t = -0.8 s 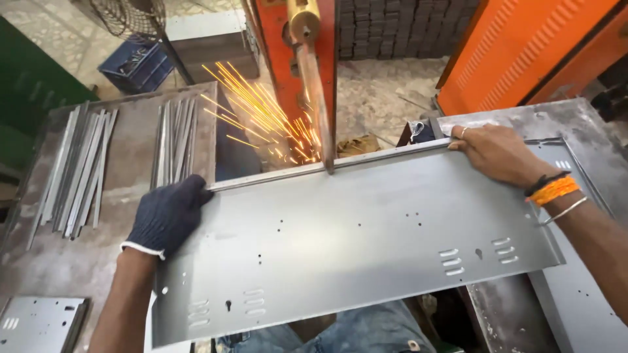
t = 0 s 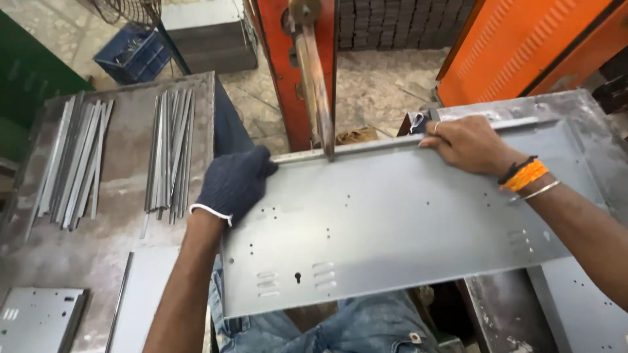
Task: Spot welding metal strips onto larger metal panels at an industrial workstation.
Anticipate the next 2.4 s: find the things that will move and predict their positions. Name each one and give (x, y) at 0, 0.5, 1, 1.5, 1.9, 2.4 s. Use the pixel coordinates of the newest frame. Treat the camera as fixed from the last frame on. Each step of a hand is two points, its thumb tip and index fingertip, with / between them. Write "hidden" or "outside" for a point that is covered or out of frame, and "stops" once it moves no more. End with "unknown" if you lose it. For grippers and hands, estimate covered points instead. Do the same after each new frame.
large grey vented metal panel with edge strip: (413, 219) (417, 220) (460, 193) (445, 184) (295, 226) (272, 231)
left hand: (270, 166)/(262, 167) (277, 163)/(267, 166) (287, 126)/(297, 123) (300, 132)/(289, 139) (153, 186)/(152, 190) (293, 156)/(281, 147)
right hand: (421, 143)/(435, 139) (431, 141)/(443, 138) (457, 127)/(476, 121) (444, 122)/(472, 120) (380, 137)/(387, 128) (356, 138)/(359, 131)

